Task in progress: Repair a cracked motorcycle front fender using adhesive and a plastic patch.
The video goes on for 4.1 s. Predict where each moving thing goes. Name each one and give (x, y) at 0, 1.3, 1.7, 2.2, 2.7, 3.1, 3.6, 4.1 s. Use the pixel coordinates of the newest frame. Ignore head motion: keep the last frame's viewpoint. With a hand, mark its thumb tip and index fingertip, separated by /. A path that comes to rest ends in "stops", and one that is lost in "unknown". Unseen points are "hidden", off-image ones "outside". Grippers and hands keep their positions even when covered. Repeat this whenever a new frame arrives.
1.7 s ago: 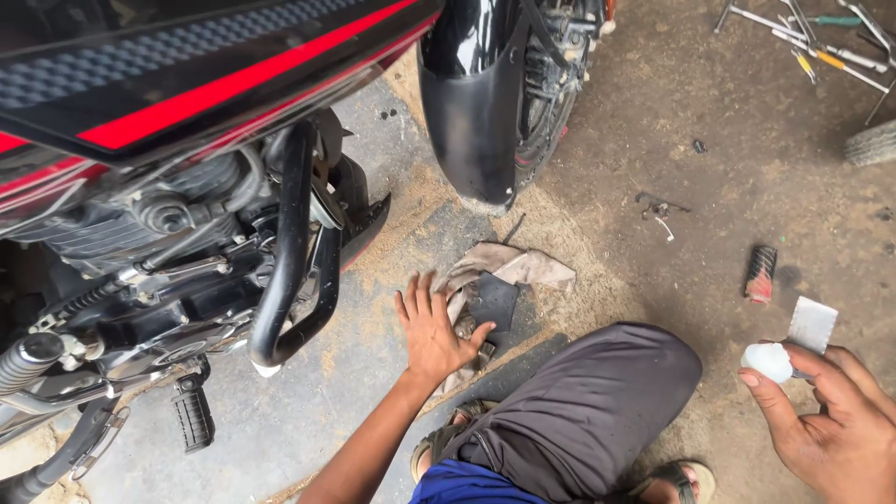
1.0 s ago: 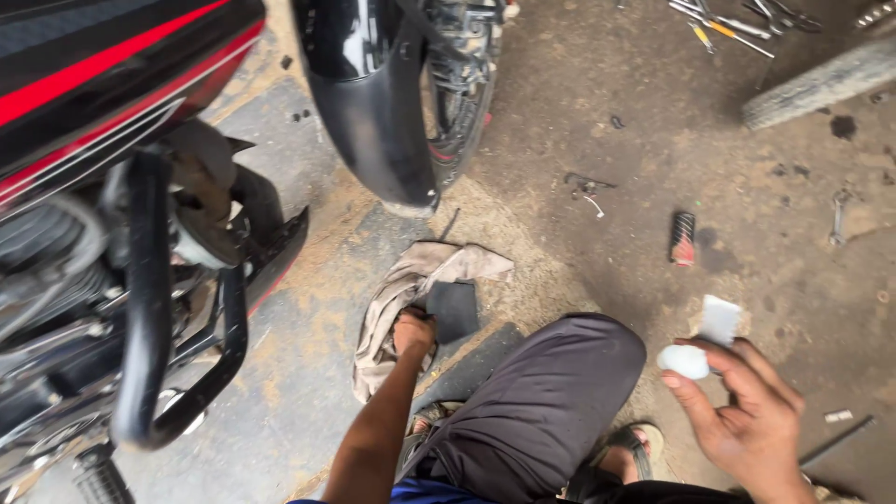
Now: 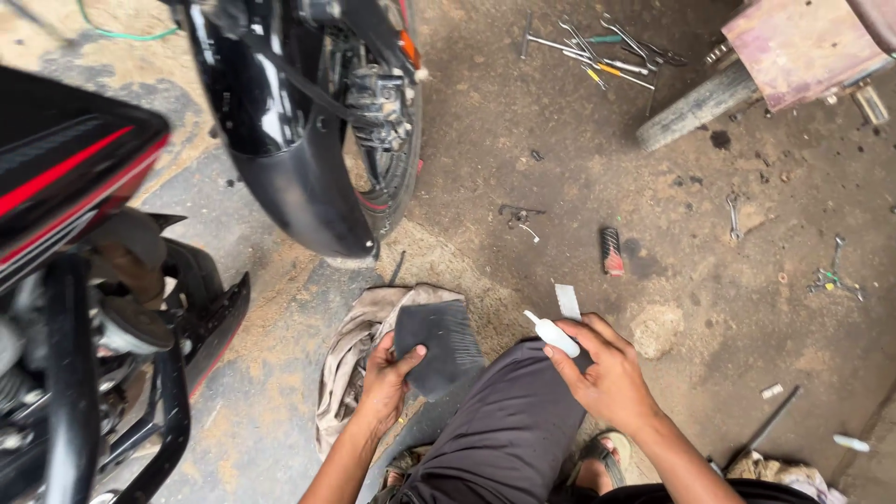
dark grey plastic patch: (438, 347) (459, 366) (459, 366) (453, 367) (454, 372) (455, 373) (453, 364) (445, 360)
small white glue bottle: (556, 336) (535, 326) (531, 327) (529, 337) (533, 328) (536, 332) (531, 345) (527, 365)
small pale grey plastic strip: (567, 300) (542, 299) (539, 299) (537, 306) (543, 297) (546, 301) (539, 315) (539, 338)
left hand: (422, 348)/(416, 331) (439, 367)/(445, 334) (440, 369)/(444, 334) (432, 371)/(437, 337) (431, 375)/(438, 340) (433, 375)/(440, 338) (431, 366)/(437, 331) (424, 362)/(426, 325)
right hand: (548, 348)/(555, 320) (548, 345)/(547, 315) (548, 345)/(545, 314) (541, 351)/(542, 321) (543, 346)/(545, 316) (548, 349)/(549, 318) (547, 362)/(545, 328) (543, 380)/(541, 345)

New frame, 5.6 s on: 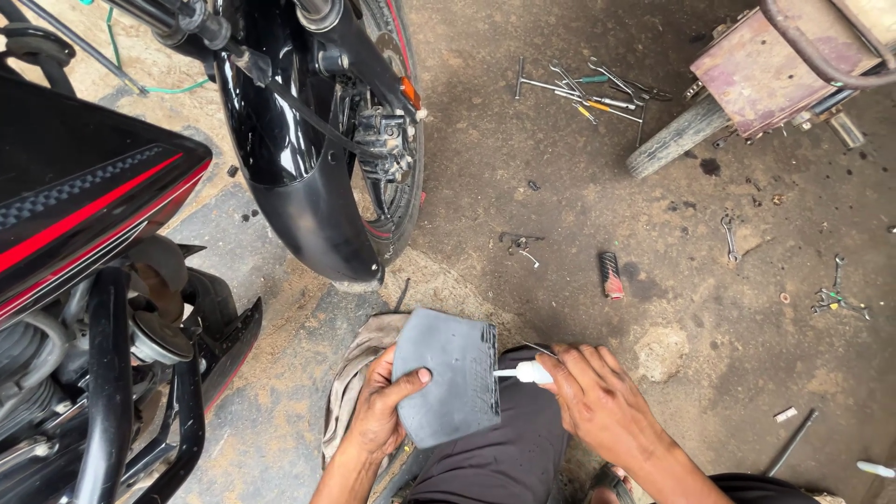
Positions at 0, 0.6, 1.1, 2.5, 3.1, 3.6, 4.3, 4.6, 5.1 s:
dark grey plastic patch: (448, 377) (446, 371) (462, 386) (460, 383) (458, 378) (471, 387) (447, 366) (447, 365) (458, 383)
small white glue bottle: (532, 372) (533, 401) (537, 370) (541, 390) (543, 389) (551, 349) (531, 397) (531, 394) (535, 349)
small pale grey plastic strip: (538, 349) (536, 377) (544, 346) (545, 365) (548, 364) (556, 323) (535, 375) (535, 372) (539, 324)
left hand: (426, 375)/(432, 340) (426, 373)/(431, 337) (441, 385)/(451, 356) (440, 381)/(446, 351) (438, 377)/(443, 343) (450, 385)/(457, 352) (429, 364)/(427, 322) (429, 363)/(426, 323) (438, 381)/(438, 338)
right hand: (554, 386)/(546, 353) (558, 410)/(547, 376) (556, 381)/(551, 349) (564, 404)/(555, 370) (570, 401)/(558, 369) (575, 364)/(566, 332) (558, 412)/(546, 378) (564, 407)/(549, 373) (559, 363)/(552, 332)

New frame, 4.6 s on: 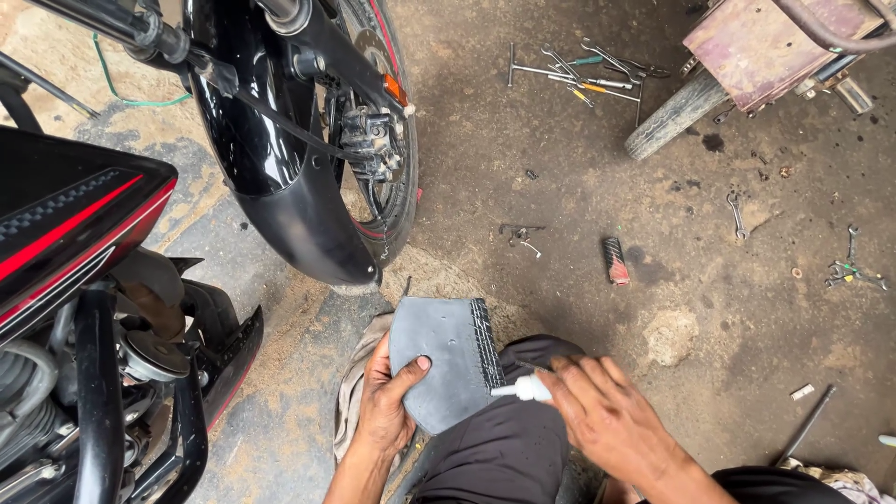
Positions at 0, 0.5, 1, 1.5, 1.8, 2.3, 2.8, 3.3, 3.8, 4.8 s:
dark grey plastic patch: (445, 364) (457, 381) (451, 379) (441, 379) (426, 373) (429, 380) (421, 382) (406, 378) (406, 381) (408, 390)
small white glue bottle: (531, 388) (533, 342) (522, 374) (509, 362) (509, 400) (502, 363) (491, 329) (481, 394) (478, 318) (562, 313)
small pale grey plastic strip: (533, 365) (536, 317) (523, 349) (510, 337) (508, 378) (503, 338) (491, 306) (480, 371) (536, 341) (588, 314)
left hand: (427, 363)/(421, 322) (436, 381)/(435, 337) (433, 378)/(431, 336) (422, 381)/(425, 345) (410, 375)/(411, 337) (412, 382)/(413, 344) (400, 384)/(409, 362) (389, 378)/(392, 349) (385, 383)/(388, 352) (391, 387)/(388, 362)
right hand: (565, 399)/(548, 366) (558, 354)/(549, 324) (554, 379)/(539, 346) (540, 370)/(530, 341) (541, 407)/(521, 375) (533, 376)/(517, 343) (512, 341)/(503, 313) (516, 400)/(494, 368) (490, 333)/(486, 305) (552, 312)/(568, 310)

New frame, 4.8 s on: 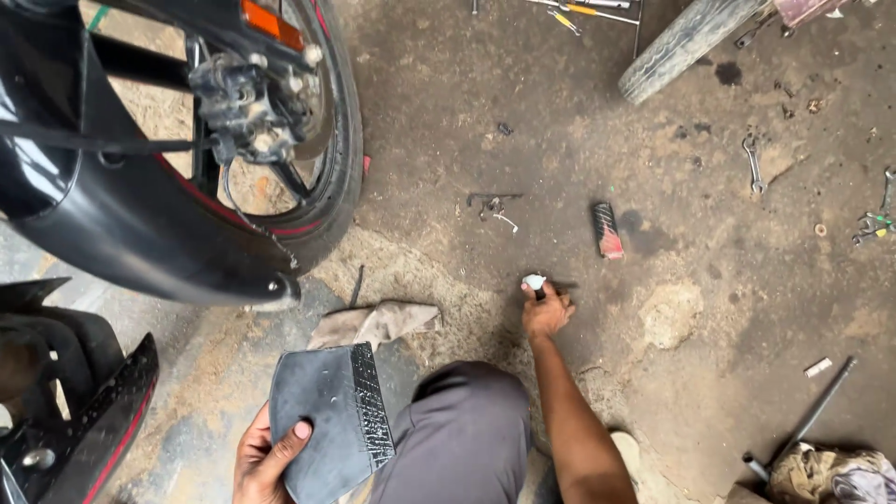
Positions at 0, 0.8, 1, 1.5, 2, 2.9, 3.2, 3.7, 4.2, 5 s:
dark grey plastic patch: (330, 421) (337, 415) (333, 411) (308, 405) (281, 369) (282, 319) (288, 315) (286, 315) (298, 314) (292, 319)
small white glue bottle: (533, 284) (525, 281) (526, 292) (526, 292) (526, 292) (526, 292) (526, 292) (526, 292) (526, 292) (520, 265)
left hand: (305, 425)/(307, 388) (316, 415)/(314, 376) (314, 412)/(309, 372) (274, 406)/(277, 357) (261, 378)/(288, 350) (288, 314)/(229, 307) (292, 304)/(226, 301) (299, 300)/(231, 295) (303, 301)/(245, 300) (291, 302)/(232, 302)
right hand: (522, 285)/(540, 281) (527, 289)/(548, 279) (532, 298)/(574, 289) (461, 295)/(463, 278) (314, 344)/(303, 333) (316, 308)/(322, 297) (314, 308)/(319, 297) (310, 309)/(316, 290) (538, 260)/(527, 247) (511, 279)/(518, 256)

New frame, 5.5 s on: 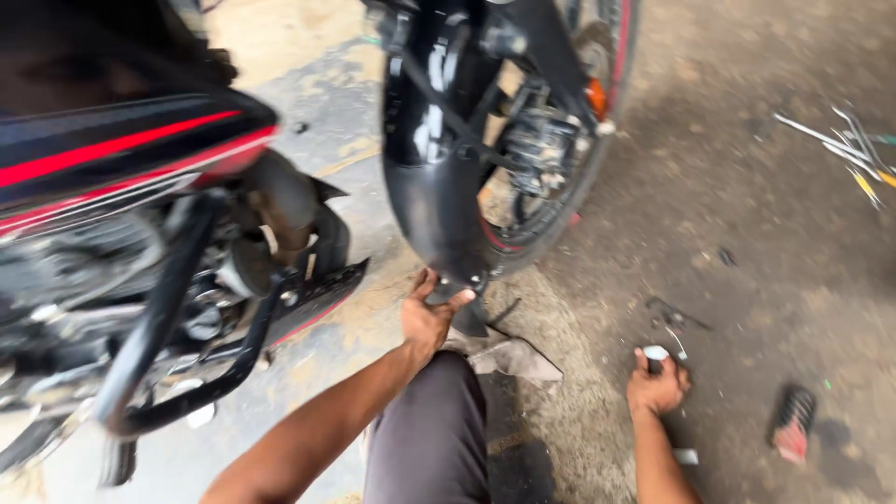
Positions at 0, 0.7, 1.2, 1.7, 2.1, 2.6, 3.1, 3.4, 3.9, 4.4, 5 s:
left hand: (470, 293)/(431, 271) (481, 300)/(439, 271) (477, 306)/(445, 282) (462, 287)/(455, 268) (459, 279)/(452, 255) (463, 281)/(467, 269) (461, 280)/(466, 268) (460, 277)/(466, 266) (458, 276)/(465, 269) stops
right hand: (637, 350)/(661, 356) (634, 365)/(684, 382) (484, 309)/(498, 291) (481, 299)/(492, 299) (477, 299)/(493, 305) (485, 306)/(493, 307) (488, 303)/(502, 309) (485, 303)/(493, 308) (491, 304)/(488, 303) (482, 303)/(494, 301) (491, 300)/(493, 305)

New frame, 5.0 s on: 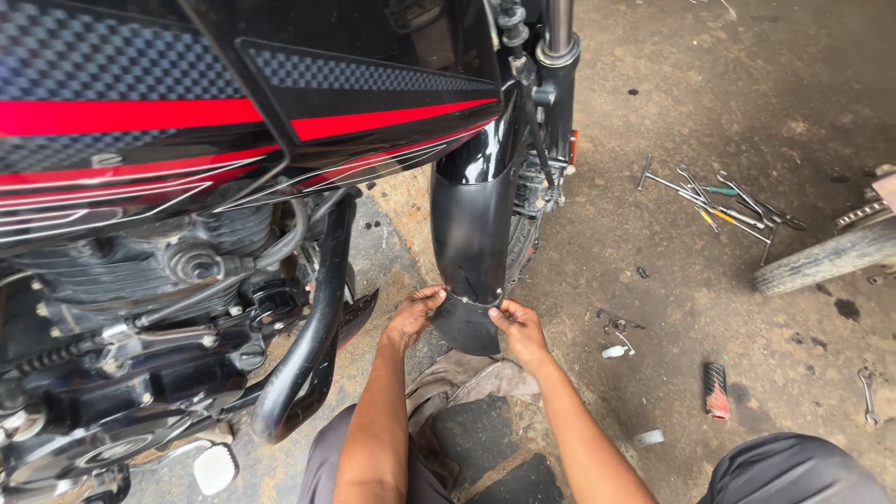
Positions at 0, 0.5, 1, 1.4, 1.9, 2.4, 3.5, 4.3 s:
small white glue bottle: (615, 351) (615, 351) (615, 351) (615, 351) (615, 351) (615, 351) (529, 320) (512, 316)
left hand: (445, 293)/(451, 288) (449, 292)/(454, 289) (451, 291)/(456, 288) (469, 311)/(462, 292) (469, 316)/(460, 311) (501, 325)/(472, 319) (475, 327)/(469, 317) (474, 326)/(470, 314)
right hand: (490, 309)/(490, 314) (491, 313)/(493, 312) (476, 307)/(501, 316) (482, 309)/(498, 315) (484, 316)/(487, 318) (589, 377)/(607, 377) (515, 332)/(518, 321) (505, 325)/(508, 314)

